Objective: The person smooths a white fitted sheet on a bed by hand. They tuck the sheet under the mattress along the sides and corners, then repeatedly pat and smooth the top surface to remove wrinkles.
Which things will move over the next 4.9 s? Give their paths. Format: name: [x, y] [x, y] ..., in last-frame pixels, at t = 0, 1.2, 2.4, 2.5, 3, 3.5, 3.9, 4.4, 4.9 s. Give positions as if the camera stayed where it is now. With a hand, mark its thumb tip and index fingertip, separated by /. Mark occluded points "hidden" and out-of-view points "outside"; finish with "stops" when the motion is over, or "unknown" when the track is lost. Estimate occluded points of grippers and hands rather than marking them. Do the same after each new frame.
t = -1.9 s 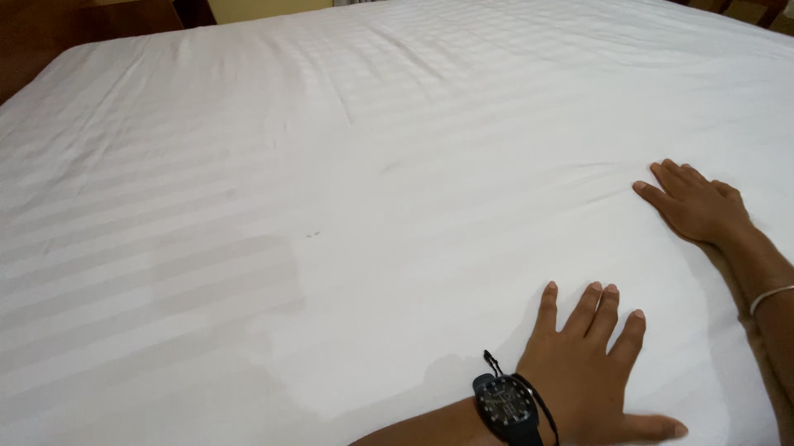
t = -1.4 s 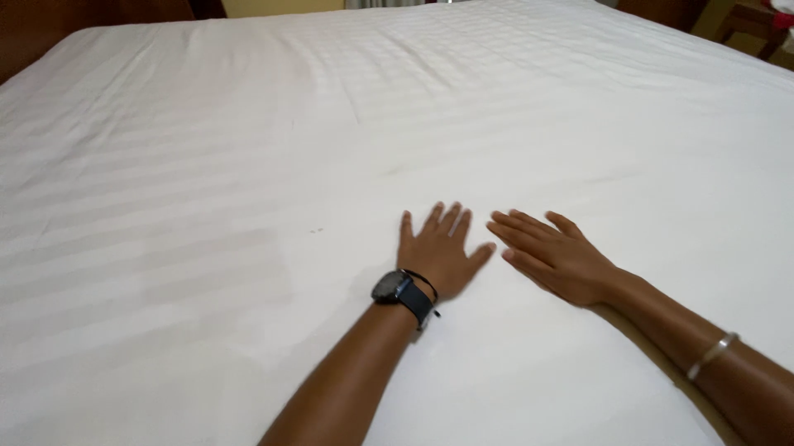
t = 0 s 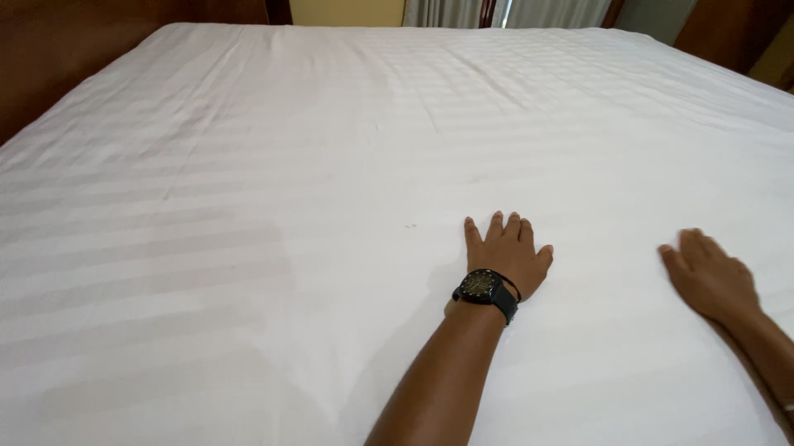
white striped fitted sheet: [403, 223] [405, 232] [377, 252] [374, 252] [364, 253] [371, 257] [369, 258] [349, 261] [265, 274]
left hand: [545, 248]/[522, 221] [505, 239]/[485, 223] [417, 234]/[400, 211] [395, 228]/[375, 207] [365, 219]/[357, 203] [361, 228]/[353, 209] [360, 224]/[338, 190] [358, 245]/[348, 221] [218, 217]/[190, 192]
right hand: [663, 251]/[685, 234] [548, 198]/[562, 185] [464, 211]/[485, 192] [447, 207]/[477, 192] [368, 210]/[383, 190] [375, 227]/[366, 227] [372, 202]/[376, 157] [377, 218]/[396, 194] [207, 373]/[196, 322]

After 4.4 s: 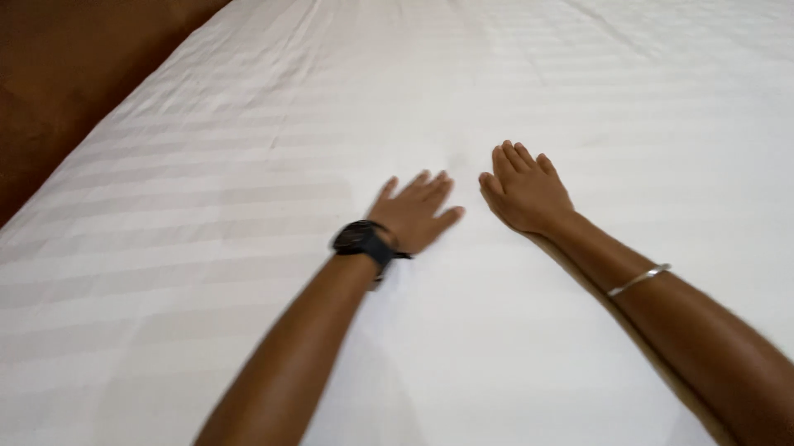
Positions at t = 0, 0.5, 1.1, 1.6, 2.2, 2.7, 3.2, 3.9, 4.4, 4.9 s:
white striped fitted sheet: [440, 223] [366, 229] [389, 229] [374, 212] [320, 247] [300, 230] [287, 253] [290, 236] [314, 246] [347, 239]
left hand: [458, 207]/[443, 181] [316, 168]/[288, 142] [298, 164]/[283, 152] [300, 169]/[288, 156] [246, 168]/[230, 155] [236, 166]/[223, 152] [218, 169]/[203, 150] [305, 185]/[301, 161] [322, 207]/[316, 173] [339, 210]/[326, 175]
right hand: [475, 179]/[493, 154] [331, 322]/[311, 271] [318, 230]/[312, 203] [403, 202]/[416, 175] [273, 200]/[288, 167] [226, 261]/[233, 214] [241, 213]/[251, 185] [315, 236]/[323, 200] [401, 194]/[398, 166] [475, 207]/[484, 173]

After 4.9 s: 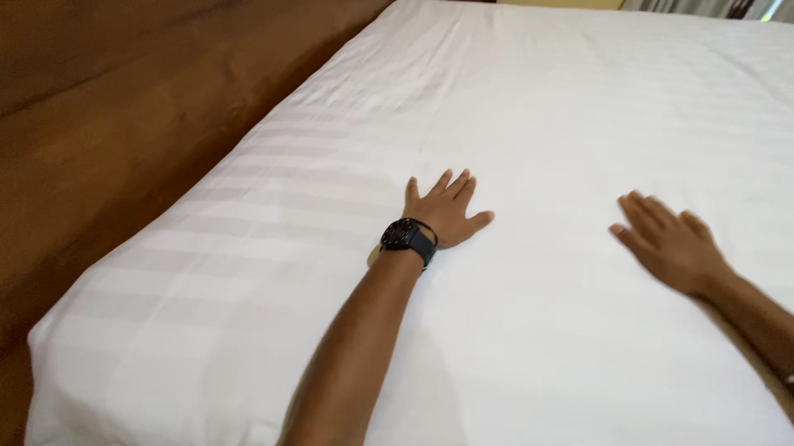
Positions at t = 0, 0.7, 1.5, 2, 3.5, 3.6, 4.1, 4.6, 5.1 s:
white striped fitted sheet: [478, 242] [556, 235] [648, 204] [652, 250] [618, 278] [631, 284] [720, 294] [694, 293] outside
left hand: [489, 214]/[473, 181] [535, 211]/[515, 188] [635, 251]/[622, 224] [680, 250]/[643, 209] outside outside outside outside outside
right hand: [616, 233]/[625, 200] [577, 225]/[570, 201] [657, 280]/[633, 247] [724, 280]/[701, 241] outside outside outside outside outside

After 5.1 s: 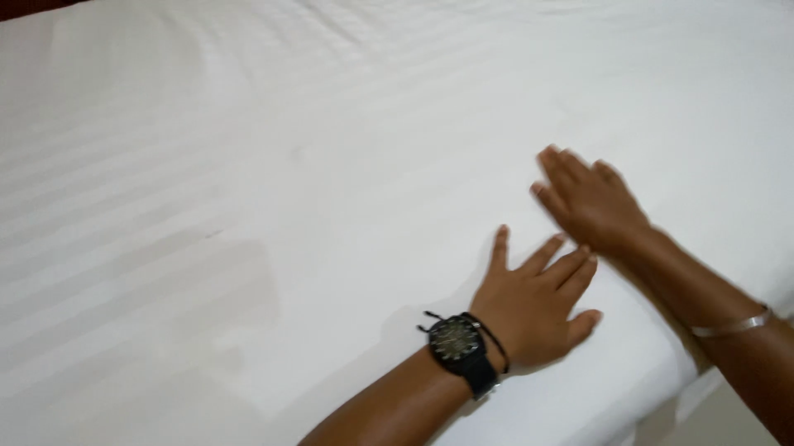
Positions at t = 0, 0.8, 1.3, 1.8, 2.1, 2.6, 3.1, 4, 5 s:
white striped fitted sheet: [378, 211] [429, 214] [430, 204] [413, 196] [412, 208] [413, 192] [413, 201] [373, 193] [332, 187]
left hand: [596, 311]/[592, 262] [656, 398]/[657, 328] [619, 279]/[574, 228] [597, 261]/[548, 219] [581, 239]/[540, 199] [551, 247]/[506, 204] [474, 203]/[448, 170] [563, 290]/[543, 227] [474, 315]/[456, 255]
right hand: [542, 185]/[548, 155] [638, 222]/[648, 186] [640, 164]/[659, 149] [599, 222]/[601, 189] [578, 157]/[598, 134] [520, 177]/[522, 150] [465, 180]/[455, 152] [571, 208]/[572, 168] [521, 254]/[522, 204]

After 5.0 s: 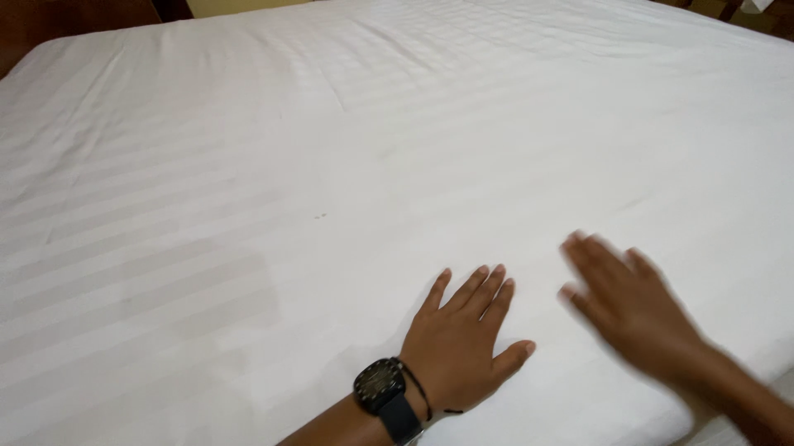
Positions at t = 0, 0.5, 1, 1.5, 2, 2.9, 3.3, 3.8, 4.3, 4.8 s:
white striped fitted sheet: [397, 211] [366, 223] [313, 252] [259, 275] [273, 268] [217, 289] [218, 285] [216, 288] [211, 300] [248, 284]
left hand: [526, 342]/[508, 285] [527, 424]/[572, 330] [420, 344]/[426, 300] [289, 370]/[306, 304] [212, 299]/[198, 272] [122, 341]/[130, 303] [111, 312]/[117, 281] [102, 316]/[117, 286] [106, 313]/[116, 286] [120, 312]/[121, 280]
right hand: [569, 293]/[571, 245] [304, 275]/[296, 252] [284, 293]/[273, 271] [421, 342]/[391, 296] [243, 279]/[248, 248] [139, 396]/[137, 341] [123, 339]/[131, 302] [167, 271]/[186, 231] [236, 288]/[252, 246] [372, 197]/[395, 177]

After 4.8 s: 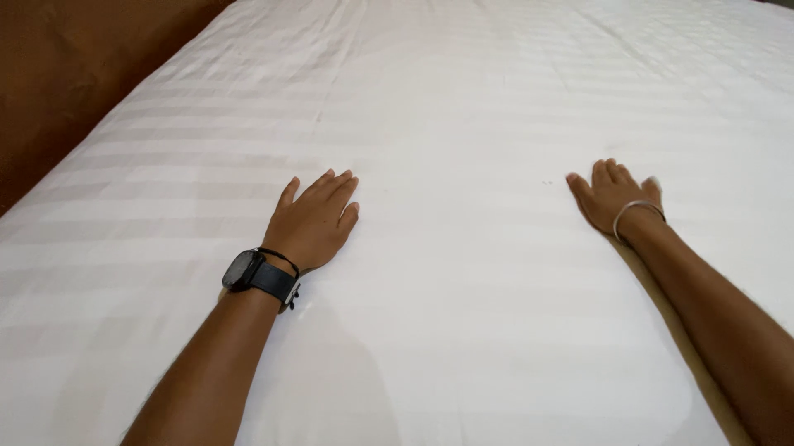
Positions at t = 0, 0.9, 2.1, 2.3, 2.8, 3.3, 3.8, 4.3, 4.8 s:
white striped fitted sheet: [434, 223] [439, 216] [434, 196] [432, 196] [392, 205] [389, 198] [395, 204] [401, 234] [396, 275]
right hand: [572, 181]/[595, 167] [723, 386]/[728, 361] [549, 254]/[548, 212] [529, 276]/[506, 237] [511, 209]/[515, 180] [423, 359]/[384, 305] [417, 290]/[402, 243] [469, 239]/[459, 197] [439, 430]/[389, 353]

